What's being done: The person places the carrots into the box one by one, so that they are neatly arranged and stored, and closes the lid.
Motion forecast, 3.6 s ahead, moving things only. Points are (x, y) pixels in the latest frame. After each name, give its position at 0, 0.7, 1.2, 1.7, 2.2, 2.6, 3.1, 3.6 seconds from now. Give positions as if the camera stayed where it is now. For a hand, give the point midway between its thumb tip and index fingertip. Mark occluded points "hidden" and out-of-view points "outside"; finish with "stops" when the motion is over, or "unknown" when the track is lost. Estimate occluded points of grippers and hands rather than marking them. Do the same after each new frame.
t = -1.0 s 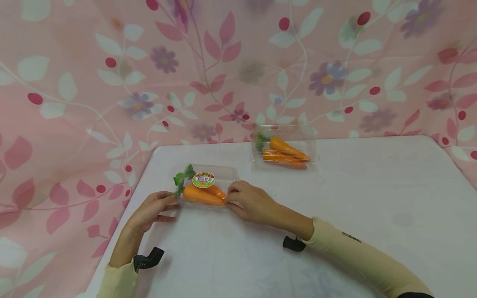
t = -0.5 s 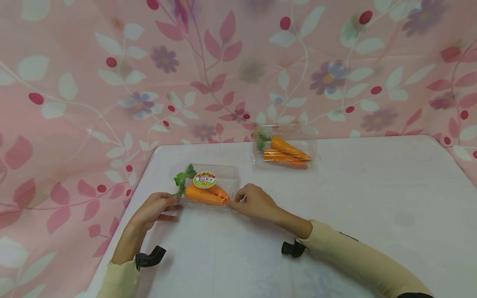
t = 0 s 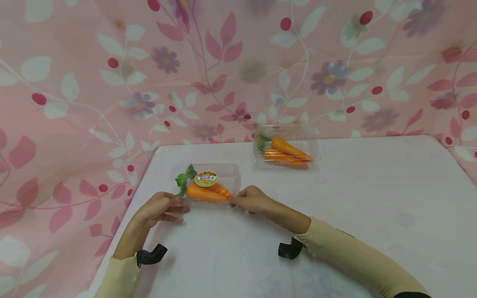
clear plastic carrot box with sticker: (209, 185) (211, 185) (211, 185) (215, 189) (245, 191) (271, 193) (288, 196) (291, 198)
left hand: (180, 203) (182, 204) (181, 205) (186, 210) (214, 214) (239, 215) (255, 216) (259, 218)
right hand: (228, 205) (229, 206) (230, 206) (239, 210) (275, 212) (301, 215) (319, 218) (323, 220)

